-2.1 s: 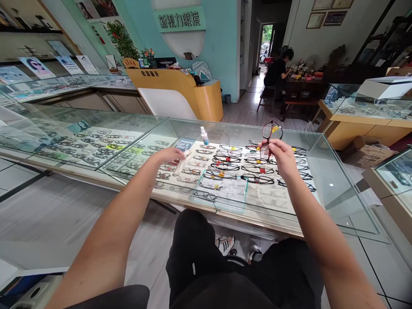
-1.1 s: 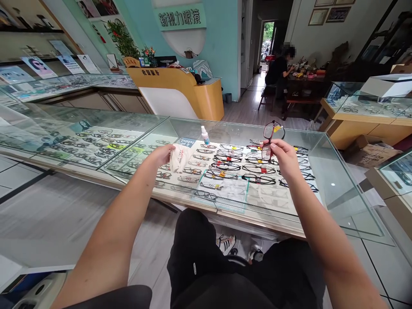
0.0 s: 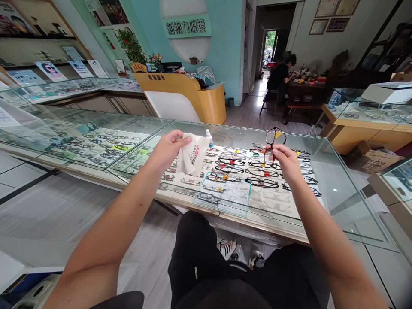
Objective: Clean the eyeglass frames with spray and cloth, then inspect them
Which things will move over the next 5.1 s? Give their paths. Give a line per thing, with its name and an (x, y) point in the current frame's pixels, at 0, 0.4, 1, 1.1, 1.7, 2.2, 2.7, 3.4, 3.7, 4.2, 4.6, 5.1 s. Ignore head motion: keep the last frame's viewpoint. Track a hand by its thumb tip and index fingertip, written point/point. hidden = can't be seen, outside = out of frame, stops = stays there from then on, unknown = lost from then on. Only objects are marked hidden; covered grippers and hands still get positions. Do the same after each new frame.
dark red eyeglasses with yellow tag: (272, 146) (268, 165) (266, 183) (266, 187) (255, 195) (266, 187) (268, 196) (264, 204) (262, 203) (258, 189) (256, 175) (253, 154)
beige cleaning cloth: (192, 154) (225, 171) (225, 187) (224, 191) (225, 198) (248, 222) (241, 224) (230, 226) (230, 223) (232, 211) (226, 187) (241, 157)
left hand: (195, 140)/(184, 141) (225, 157)/(210, 156) (238, 170)/(223, 164) (237, 171)/(222, 165) (240, 176)/(234, 167) (246, 187)/(246, 176) (245, 196)/(237, 191) (237, 200)/(221, 198) (234, 198)/(221, 200) (232, 193)/(226, 186) (229, 164)/(224, 158) (243, 140)/(235, 134)
right hand: (271, 149)/(266, 149) (276, 173)/(268, 173) (277, 201)/(267, 195) (276, 204)/(266, 199) (263, 212)/(253, 210) (275, 200)/(264, 197) (278, 209)/(267, 206) (277, 221)/(267, 218) (272, 219)/(262, 216) (261, 200)/(256, 200) (254, 178)/(250, 181) (251, 157)/(247, 161)

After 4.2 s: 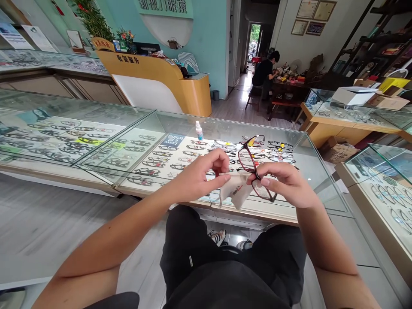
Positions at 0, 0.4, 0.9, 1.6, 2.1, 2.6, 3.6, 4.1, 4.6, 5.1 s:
dark red eyeglasses with yellow tag: (255, 173) (252, 161) (248, 143) (253, 139) stops
beige cleaning cloth: (236, 190) (226, 172) (237, 145) (245, 142) (243, 143) (245, 142) (250, 133) (250, 131) (247, 133) (247, 133)
left hand: (230, 178)/(225, 173) (225, 153)/(220, 147) (239, 130)/(231, 124) (242, 124)/(242, 120) (248, 127)/(241, 125) (251, 126)/(246, 137) (252, 125)/(249, 132) (252, 131)/(250, 132) (253, 129)/(249, 134) (253, 135)/(249, 134)
right hand: (259, 181)/(253, 183) (250, 164)/(246, 168) (247, 145)/(242, 150) (253, 138)/(249, 142) (249, 140)/(248, 145) (248, 141)/(247, 146) (249, 138)/(243, 143) (250, 139)/(246, 143) stops

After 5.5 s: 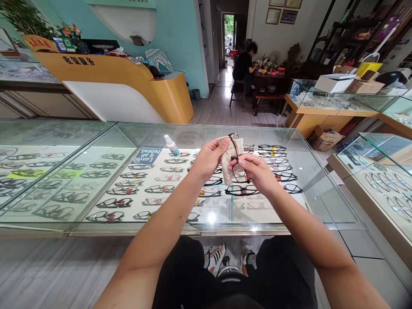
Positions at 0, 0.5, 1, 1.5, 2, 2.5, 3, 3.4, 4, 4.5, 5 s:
dark red eyeglasses with yellow tag: (237, 159) (234, 160) (238, 158) (241, 158) (235, 161) (236, 159) (240, 154) (258, 152) (240, 162) (238, 158) (240, 147)
beige cleaning cloth: (230, 156) (232, 153) (235, 153) (236, 152) (233, 154) (234, 152) (235, 149) (230, 169) (224, 186) (226, 182) (232, 173)
left hand: (232, 139)/(231, 152) (240, 149)/(234, 150) (238, 144)/(238, 150) (240, 152)/(241, 151) (236, 142)/(235, 152) (243, 150)/(237, 149) (233, 137)/(237, 144) (233, 148)/(237, 154) (234, 174)/(239, 180) (238, 170)/(242, 170) (242, 163)/(247, 159)
right hand: (237, 160)/(233, 166) (235, 162)/(230, 168) (239, 158)/(234, 164) (241, 157)/(236, 163) (235, 162)/(231, 168) (238, 160)/(233, 165) (241, 157)/(236, 159) (256, 163)/(253, 165) (252, 166)/(254, 169) (251, 158)/(234, 160) (243, 149)/(242, 152)

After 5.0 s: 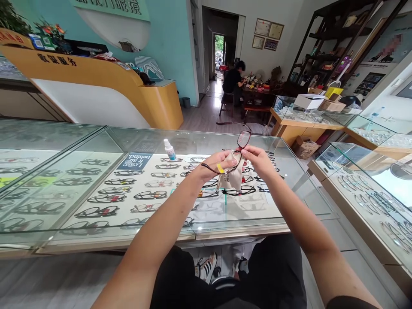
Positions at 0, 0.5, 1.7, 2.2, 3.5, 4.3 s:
dark red eyeglasses with yellow tag: (238, 150) (240, 154) (244, 152) (244, 151) (242, 152) (240, 159)
beige cleaning cloth: (231, 173) (234, 176) (240, 169) (239, 172) (237, 173) (228, 164)
left hand: (241, 163)/(243, 161) (247, 162)/(242, 166) (248, 163)/(247, 158) (244, 156)/(243, 158) (248, 157)/(244, 161) (233, 147)/(233, 153)

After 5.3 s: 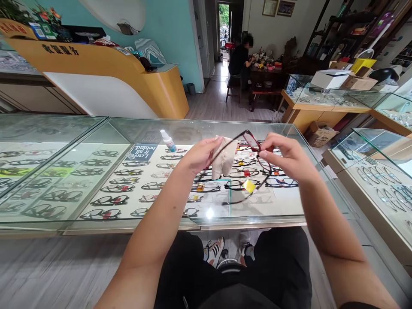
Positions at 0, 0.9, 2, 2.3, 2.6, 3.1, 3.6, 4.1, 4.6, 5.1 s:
dark red eyeglasses with yellow tag: (256, 154) (238, 162) (239, 138) (242, 134) (242, 134) (238, 137) (242, 136) (242, 136) (238, 138) (243, 136)
beige cleaning cloth: (223, 157) (221, 180) (235, 165) (238, 164) (237, 163) (233, 168) (229, 168) (236, 166) (234, 162) (237, 160)
left hand: (225, 136)/(227, 145) (227, 167)/(235, 179) (242, 152)/(245, 150) (244, 153)/(243, 155) (247, 156)/(244, 152) (241, 144)/(240, 152) (242, 143)/(238, 153) (242, 144)/(240, 160) (243, 150)/(239, 160) (241, 146)/(241, 152)
right hand: (259, 152)/(261, 157) (243, 161)/(251, 174) (242, 138)/(235, 143) (244, 134)/(238, 137) (243, 134)/(237, 137) (239, 139)/(233, 145) (243, 138)/(238, 143) (245, 138)/(239, 143) (240, 139)/(235, 143) (246, 136)/(241, 140)

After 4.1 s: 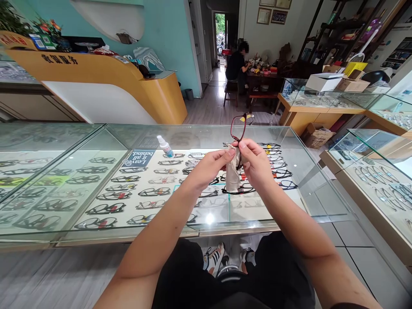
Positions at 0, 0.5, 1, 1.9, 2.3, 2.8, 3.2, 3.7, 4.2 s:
dark red eyeglasses with yellow tag: (238, 141) (234, 143) (239, 141) (242, 138) (249, 136) (241, 141) (239, 141) (235, 144) (236, 143)
beige cleaning cloth: (232, 170) (230, 166) (233, 164) (224, 166) (232, 163) (232, 167) (231, 169) (229, 168) (233, 164)
left hand: (238, 149)/(236, 164) (238, 154)/(236, 164) (236, 150)/(237, 156) (222, 145)/(222, 146) (225, 145)/(233, 146) (227, 144)/(233, 148) (236, 151)/(233, 156) (238, 157)/(230, 164) (244, 157)/(239, 155)
right hand: (240, 142)/(235, 147) (236, 143)/(231, 148) (241, 141)/(237, 145) (245, 138)/(240, 142) (252, 133)/(246, 137) (244, 137)/(236, 141) (242, 139)/(236, 144) (237, 143)/(233, 148) (238, 143)/(234, 146)

